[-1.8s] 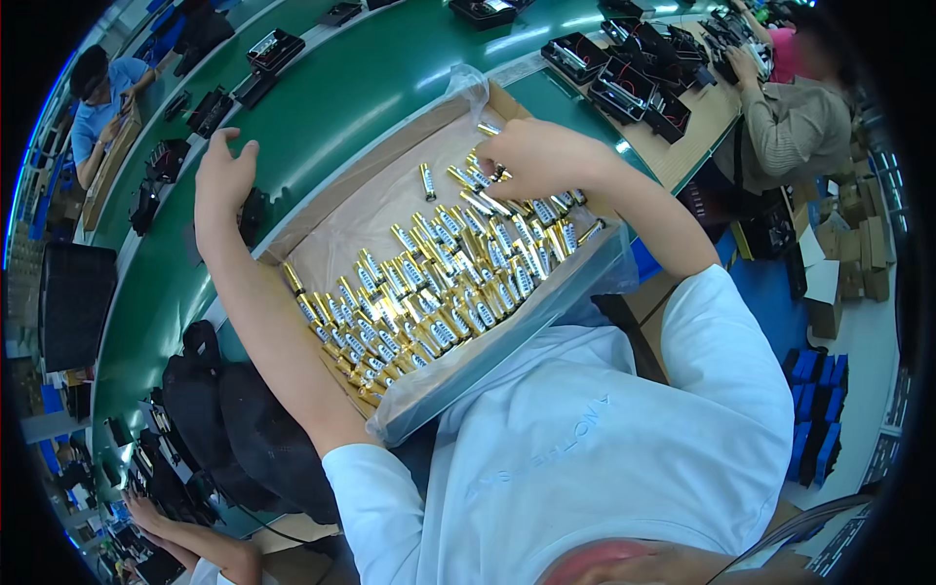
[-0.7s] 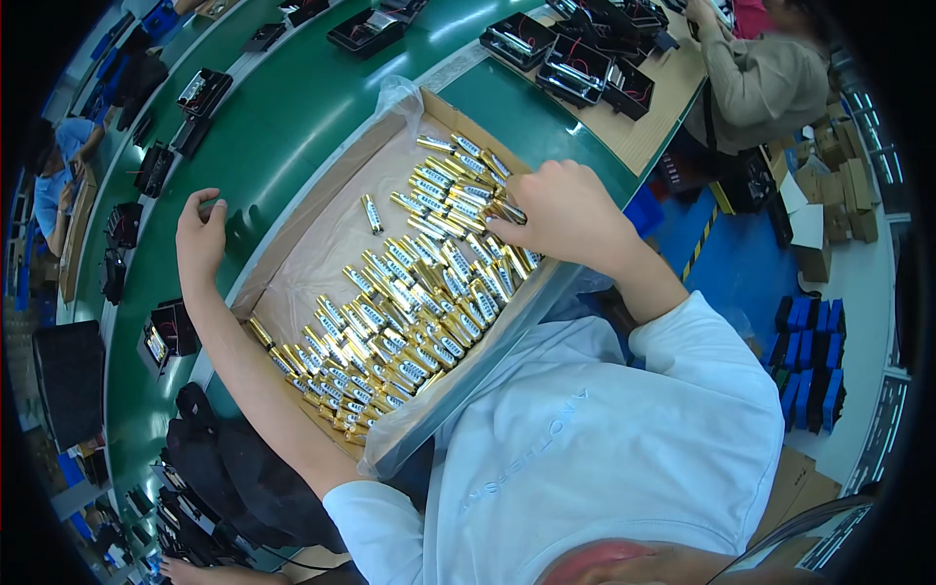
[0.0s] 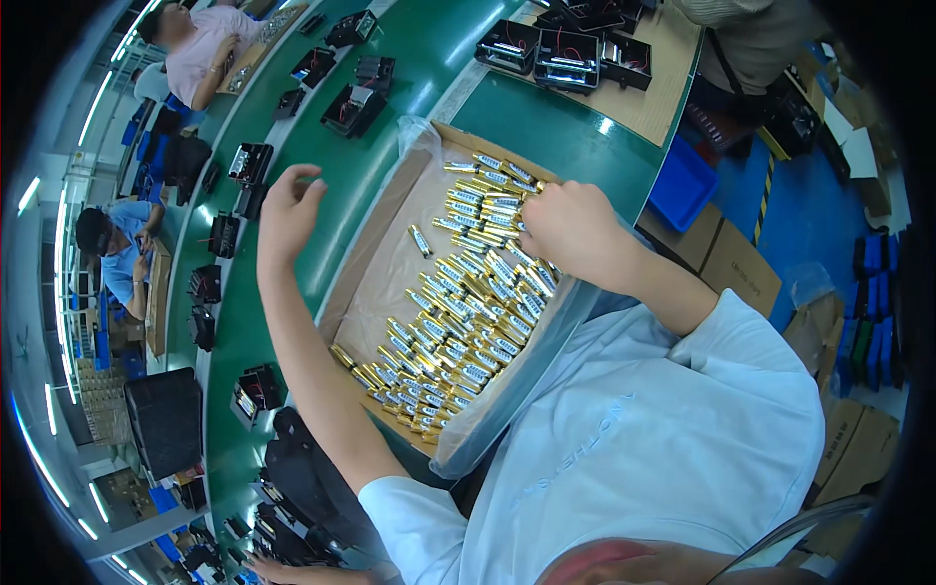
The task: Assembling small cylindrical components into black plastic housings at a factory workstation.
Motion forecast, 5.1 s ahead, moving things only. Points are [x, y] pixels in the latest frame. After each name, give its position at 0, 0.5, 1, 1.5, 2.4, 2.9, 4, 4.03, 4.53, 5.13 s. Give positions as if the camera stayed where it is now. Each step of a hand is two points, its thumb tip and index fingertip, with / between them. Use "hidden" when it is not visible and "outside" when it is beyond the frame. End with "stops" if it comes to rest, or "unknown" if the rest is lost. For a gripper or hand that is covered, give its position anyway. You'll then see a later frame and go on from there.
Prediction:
black plastic housing with lid: [355, 105] [331, 131] [333, 147] [319, 186] [294, 256] [281, 268] [284, 242] [285, 255] [264, 330] [264, 330]
handful of gold batteries: [524, 227] [525, 213] [528, 209] [339, 173] [247, 261] [245, 296] [288, 232] [286, 243] [259, 312] [259, 312]
left hand: [316, 189]/[316, 176] [378, 105]/[361, 108] [311, 130]/[321, 139] [315, 165]/[317, 159] [281, 198]/[279, 198] [297, 205]/[300, 196] [310, 200]/[284, 191] [301, 211]/[276, 203] [311, 171]/[301, 154] [370, 99]/[359, 91]
right hand: [534, 232]/[550, 222] [538, 239]/[545, 222] [539, 232]/[546, 211] [378, 161]/[397, 153] [304, 211]/[305, 201] [322, 211]/[294, 212] [309, 183]/[319, 174] [316, 189]/[329, 181] [464, 209]/[480, 191] [455, 220]/[464, 199]

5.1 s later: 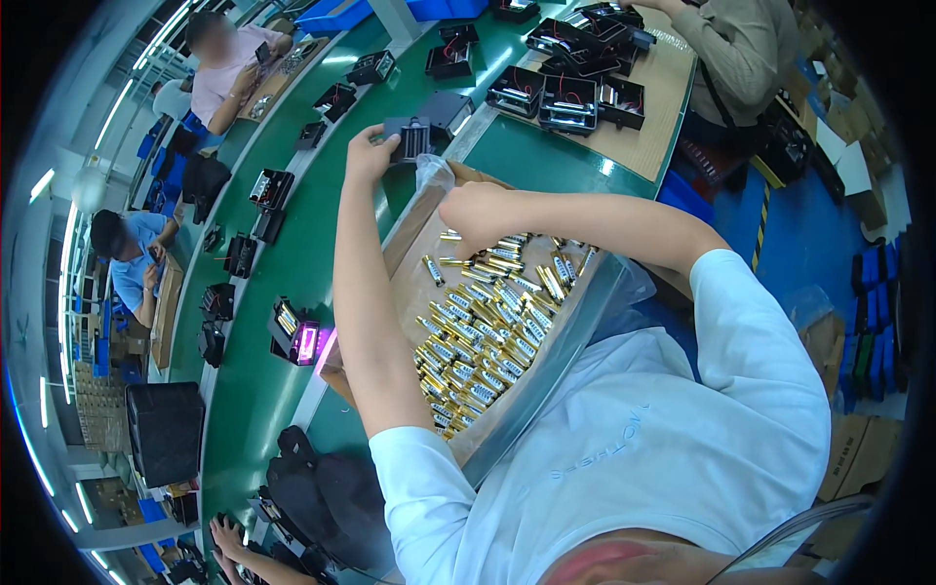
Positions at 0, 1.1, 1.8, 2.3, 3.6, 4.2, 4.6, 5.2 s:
black plastic housing with lid: [417, 135] [273, 286] [267, 325] [259, 332] [225, 499] stops
black plastic housing with lid: [452, 54] [452, 54] [452, 54] [452, 54] [345, 188] [328, 250] [319, 260] [311, 270]
handful of gold batteries: [450, 234] [268, 214] [292, 237] [306, 248] hidden hidden hidden hidden
handful of gold batteries: hidden hidden hidden hidden hidden hidden [498, 228] [428, 206]
left hand: [388, 136]/[377, 129] [270, 229]/[270, 220] [286, 243]/[291, 237] [291, 246]/[281, 245] [255, 269]/[241, 274] [321, 243]/[302, 224] [313, 244]/[298, 228] [300, 239]/[295, 232]
right hand: [464, 252]/[473, 233] [269, 229]/[285, 214] [294, 247]/[279, 248] [282, 238]/[284, 237] [356, 150]/[354, 142] [389, 216]/[399, 198] [507, 240]/[528, 220] [436, 226]/[457, 222]

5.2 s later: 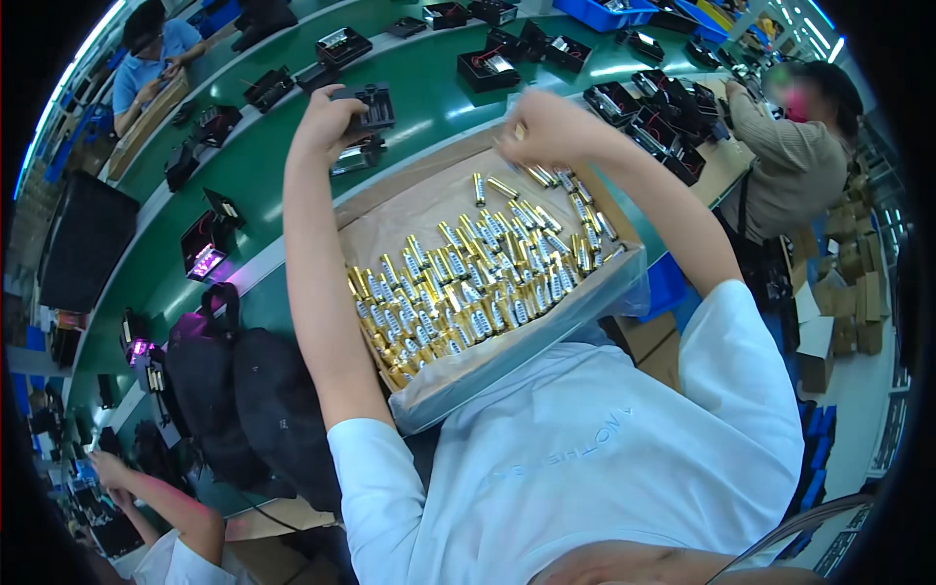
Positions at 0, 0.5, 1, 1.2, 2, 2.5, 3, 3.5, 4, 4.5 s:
black plastic housing with lid: [363, 124] [348, 133] [315, 137] [314, 139] [295, 161] [131, 305] stops
black plastic housing with lid: [490, 66] [490, 66] [490, 66] [490, 66] [400, 100] [365, 119] [351, 122] [325, 126] [318, 129] [298, 148]
handful of gold batteries: [518, 133] [345, 107] [322, 97] [317, 117] hidden hidden hidden hidden hidden hidden
handful of gold batteries: hidden hidden hidden hidden hidden hidden [539, 161] [545, 177] [321, 83] [315, 103]
left hand: [357, 97]/[350, 92] [330, 94]/[326, 94] [310, 103]/[290, 101] [313, 106]/[292, 96] [269, 138]/[242, 137] [346, 109]/[337, 98] [326, 104]/[327, 95] [311, 100]/[307, 93] [304, 98]/[309, 93] [282, 109]/[276, 111]
right hand: [512, 153]/[533, 161] [347, 106]/[363, 118] [311, 98]/[318, 91] [304, 91]/[308, 82] [398, 63]/[392, 55] [384, 82]/[404, 88] [546, 179]/[568, 174] [545, 190]/[568, 194] [314, 97]/[346, 101] [299, 114]/[310, 111]

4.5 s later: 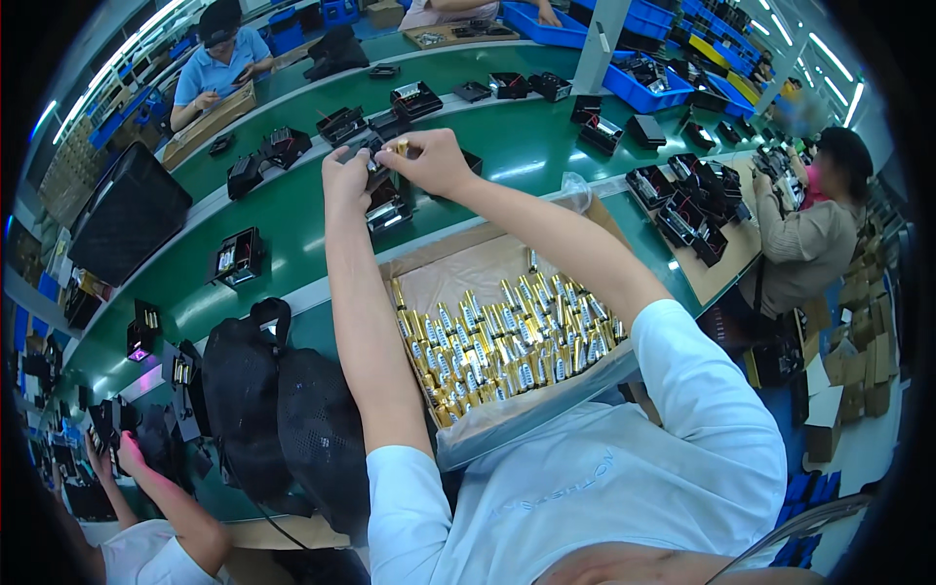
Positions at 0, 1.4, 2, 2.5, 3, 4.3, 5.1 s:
black plastic housing with lid: [380, 187] [306, 200] [282, 193] [260, 241] [178, 303] stops
black plastic housing with lid: [467, 164] [467, 164] [467, 164] [467, 164] [383, 191] [377, 182] [336, 194]
handful of gold batteries: [398, 149] [328, 136] [292, 187] [238, 258] hidden hidden hidden
handful of gold batteries: hidden hidden hidden hidden [555, 249] [370, 158] [333, 180]
left hand: [361, 147]/[353, 147] [329, 168]/[301, 162] [290, 185]/[262, 182] [275, 204]/[245, 187] [313, 191]/[292, 187] [354, 146]/[348, 147] [329, 169]/[310, 162]
right hand: [383, 156]/[391, 156] [312, 144]/[340, 159] [299, 179]/[314, 188] [423, 173]/[426, 172] [558, 256]/[573, 256] [363, 163]/[364, 150] [411, 249]/[410, 246]

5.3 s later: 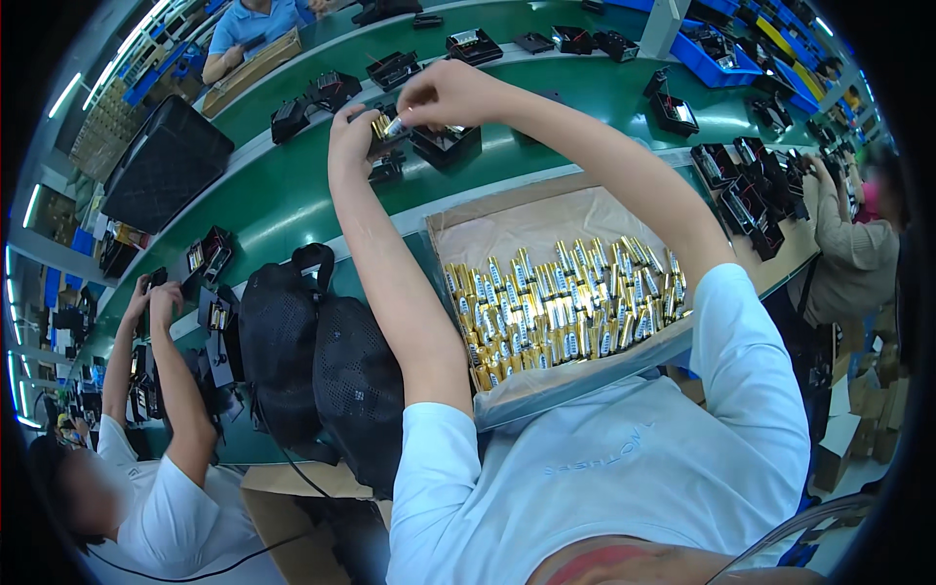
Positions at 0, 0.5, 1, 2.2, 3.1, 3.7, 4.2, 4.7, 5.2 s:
black plastic housing with lid: [383, 143] [368, 154] [255, 223] [255, 223] [255, 223] [255, 223] [255, 223] [255, 223] hidden
black plastic housing with lid: [443, 142] [437, 139] [432, 137] [484, 114] [425, 134] [401, 130] [395, 140] [337, 169] [322, 195]
black plastic housing with lid: [541, 110] [541, 110] [576, 119] [440, 141] [440, 141] [440, 141] [440, 141] [440, 141] [408, 160]
black plastic housing with lid: [671, 108] [671, 108] [671, 108] [671, 108] [671, 108] [671, 108] [671, 108] [527, 130] [492, 145]
gold battery: [396, 126] [375, 136] hidden hidden hidden hidden hidden hidden hidden
handful of gold batteries: hidden hidden hidden [573, 165] [419, 110] [391, 127] [389, 128] [313, 177] hidden
gold battery: hidden hidden hidden [582, 223] [582, 223] [501, 133] [396, 126] hidden hidden
left hand: [378, 113]/[364, 106] [359, 131]/[346, 127] [401, 86]/[370, 105] [429, 103]/[422, 92] [406, 98]/[390, 98] [389, 113]/[370, 108] [386, 114]/[378, 109] [367, 125]/[338, 110] [380, 143]/[349, 130]
right hand: [413, 127]/[415, 125] [387, 139]/[392, 130] [523, 126]/[512, 115] [572, 174]/[579, 184] [449, 117]/[443, 104] [500, 147]/[499, 147] [399, 121]/[404, 113] [509, 131]/[500, 130] [645, 216]/[647, 219]

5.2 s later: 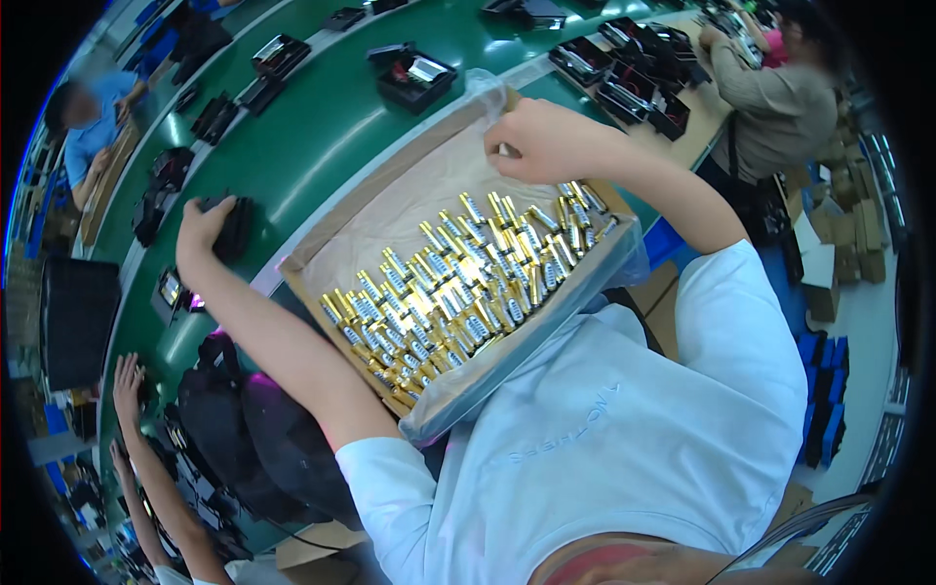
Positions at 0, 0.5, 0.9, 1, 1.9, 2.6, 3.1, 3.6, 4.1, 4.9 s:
black plastic housing with lid: [230, 228] [239, 222] [276, 178] [268, 183] [221, 227] [206, 201] [245, 165] [223, 192] [192, 209] [143, 256]
handful of gold batteries: hidden [556, 166] [551, 170] [547, 166] [510, 129] [281, 179] [256, 131] [243, 149] [221, 144] [197, 196]
left hand: [229, 198]/[200, 198] [226, 195]/[194, 209] [263, 131]/[237, 135] [249, 142]/[225, 147] [205, 197]/[188, 211] [213, 168]/[208, 174] [239, 127]/[244, 123] [226, 151]/[217, 153] [215, 163]/[203, 166] [201, 201]/[171, 205]
right hand: [510, 153]/[516, 154] [567, 181]/[577, 170] [559, 184]/[569, 171] [556, 176]/[566, 165] [519, 138]/[533, 132] [297, 184]/[318, 175] [248, 129]/[271, 132] [242, 156]/[233, 151] [214, 161]/[211, 150] [189, 181]/[200, 184]

